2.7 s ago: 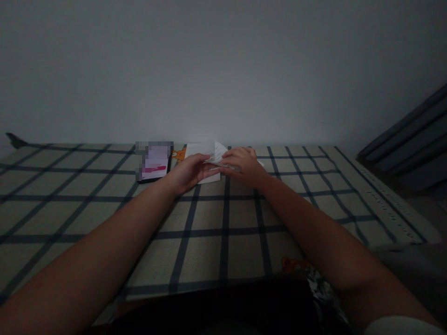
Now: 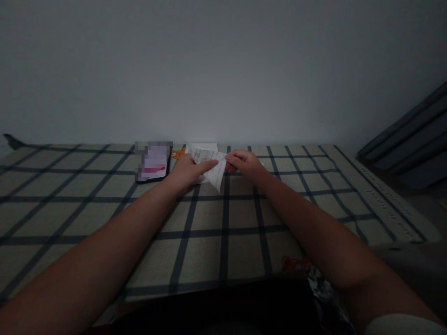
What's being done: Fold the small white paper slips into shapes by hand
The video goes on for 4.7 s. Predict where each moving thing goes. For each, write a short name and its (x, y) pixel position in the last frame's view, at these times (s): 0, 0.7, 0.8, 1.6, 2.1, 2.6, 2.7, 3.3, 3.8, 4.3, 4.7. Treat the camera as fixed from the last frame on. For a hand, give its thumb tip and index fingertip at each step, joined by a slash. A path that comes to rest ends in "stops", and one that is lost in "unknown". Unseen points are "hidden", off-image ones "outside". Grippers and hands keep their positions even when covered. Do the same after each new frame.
white printed paper slip: (212, 164) (218, 157) (221, 156) (221, 156) (221, 154) (218, 157) (218, 157) (218, 158) (219, 159) (219, 161) (218, 164)
left hand: (219, 163)/(216, 157) (217, 157)/(212, 162) (216, 157)/(211, 161) (215, 160)/(213, 164) (216, 158)/(212, 159) (218, 161)/(211, 166) (217, 161)/(209, 166) (218, 162)/(212, 166) (218, 162)/(211, 166) (219, 160)/(213, 164) (216, 156)/(211, 161)
right hand: (223, 157)/(227, 165) (230, 148)/(234, 158) (233, 145)/(236, 156) (234, 146)/(235, 153) (233, 145)/(237, 156) (232, 147)/(235, 160) (235, 143)/(236, 156) (227, 153)/(229, 161) (224, 155)/(226, 162) (225, 158)/(228, 165) (225, 161)/(226, 167)

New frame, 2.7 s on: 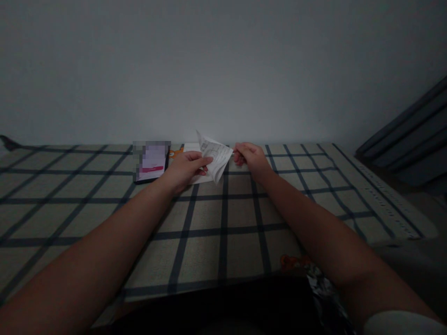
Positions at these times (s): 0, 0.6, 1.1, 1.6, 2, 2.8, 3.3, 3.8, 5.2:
white printed paper slip: (217, 156) (216, 157) (217, 158) (218, 160) (216, 163) (216, 167) (215, 167) (218, 169) (229, 185)
left hand: (215, 160)/(207, 165) (216, 161)/(210, 165) (216, 162)/(210, 166) (217, 159)/(211, 163) (214, 155)/(209, 161) (202, 147)/(200, 154) (195, 141)/(196, 151) (210, 155)/(203, 162) (222, 185)/(222, 187)
right hand: (233, 142)/(234, 155) (225, 153)/(228, 160) (222, 155)/(224, 161) (224, 157)/(227, 164) (224, 160)/(225, 167) (224, 163)/(227, 171) (225, 165)/(230, 172) (226, 164)/(230, 171) (229, 175)/(234, 179)

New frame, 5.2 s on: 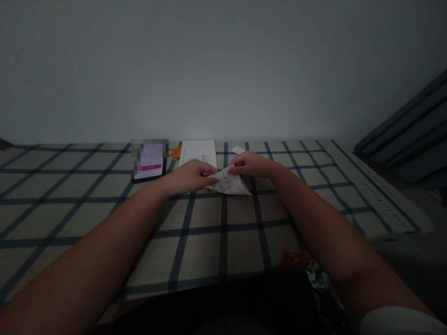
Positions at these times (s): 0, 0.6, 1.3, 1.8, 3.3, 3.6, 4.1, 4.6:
white printed paper slip: (228, 182) (225, 189) (211, 154) (210, 153) (210, 153) (211, 155) (210, 153) (212, 159)
left hand: (221, 182)/(221, 185) (222, 193)/(217, 194) (217, 156)/(215, 157) (215, 155)/(213, 155) (217, 155)/(214, 156) (218, 156)/(215, 157) (216, 155)/(214, 155) (219, 162)/(217, 161)
right hand: (228, 172)/(233, 176) (219, 178)/(228, 179) (216, 162)/(220, 167) (219, 153)/(225, 164) (231, 137)/(232, 151) (232, 137)/(235, 152) (221, 154)/(227, 158) (231, 140)/(236, 151)

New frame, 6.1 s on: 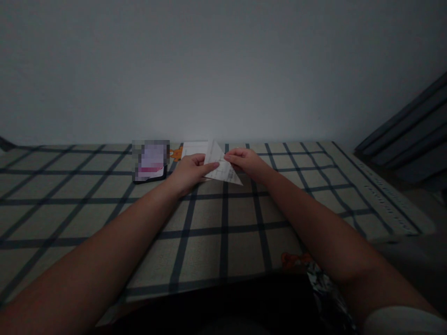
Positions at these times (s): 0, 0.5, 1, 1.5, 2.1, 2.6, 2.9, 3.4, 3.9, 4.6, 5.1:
white printed paper slip: (219, 167) (215, 168) (214, 170) (212, 166) (203, 158) (210, 162) (209, 162) (202, 156) (211, 164) (202, 155) (206, 157)
left hand: (222, 165)/(219, 164) (220, 166)/(217, 167) (221, 168)/(218, 168) (219, 163)/(215, 162) (211, 154)/(206, 153) (217, 157)/(213, 154) (219, 159)/(215, 153) (212, 154)/(207, 150) (220, 166)/(215, 162) (211, 155)/(207, 153) (215, 158)/(210, 154)
right hand: (223, 159)/(226, 162) (222, 163)/(225, 165) (222, 168)/(224, 168) (223, 166)/(225, 168) (227, 168)/(228, 169) (222, 162)/(226, 165) (222, 161)/(226, 163) (225, 159)/(226, 162) (223, 164)/(225, 164) (229, 163)/(229, 164) (227, 158)/(230, 163)

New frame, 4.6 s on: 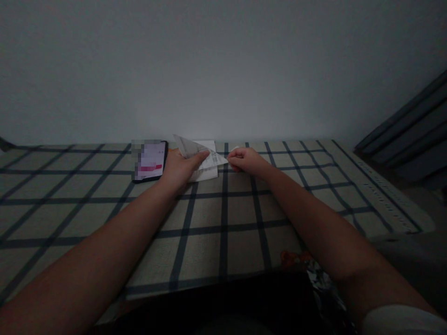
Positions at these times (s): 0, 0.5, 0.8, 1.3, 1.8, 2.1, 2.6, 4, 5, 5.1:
white printed paper slip: (201, 154) (205, 156) (204, 155) (199, 153) (208, 162) (207, 165) (208, 167) (212, 166) (216, 164) (218, 165)
left hand: (210, 154)/(206, 152) (214, 157)/(209, 153) (213, 156)/(208, 153) (208, 151)/(202, 149) (218, 162)/(214, 157) (217, 161)/(212, 154) (212, 162)/(209, 161) (194, 154)/(194, 152) (212, 158)/(206, 168) (214, 160)/(208, 169)
right hand: (229, 162)/(228, 163) (226, 157)/(230, 162) (225, 160)/(231, 168) (231, 159)/(228, 162) (222, 166)/(224, 170) (222, 167)/(225, 170) (223, 170)/(228, 171) (228, 166)/(233, 170) (226, 159)/(234, 166) (225, 160)/(229, 166)

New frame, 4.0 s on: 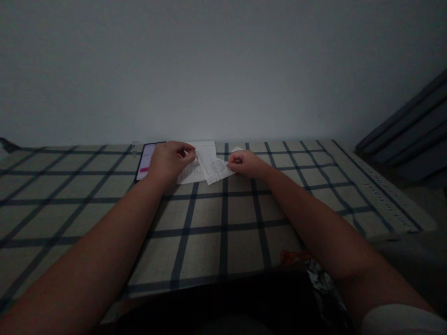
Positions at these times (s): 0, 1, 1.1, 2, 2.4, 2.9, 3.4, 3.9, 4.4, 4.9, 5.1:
white printed paper slip: (212, 167) (216, 164) (218, 166) (213, 162) (211, 161) (209, 160) (214, 154) stops
left hand: (194, 154)/(194, 152) (212, 158)/(206, 168) (214, 160)/(208, 170) (214, 160)/(208, 166) (213, 159)/(210, 164) (214, 157)/(209, 164) (213, 156)/(211, 163) (210, 159)/(201, 162) (207, 157)/(208, 156) stops
right hand: (228, 166)/(233, 170) (225, 159)/(234, 166) (224, 160)/(229, 166) (222, 165)/(228, 160) (220, 177)/(223, 165) (220, 173)/(221, 165) (228, 155)/(231, 163) (234, 152)/(239, 157) (234, 154)/(235, 146) (233, 159)/(225, 150) (231, 159)/(224, 152)

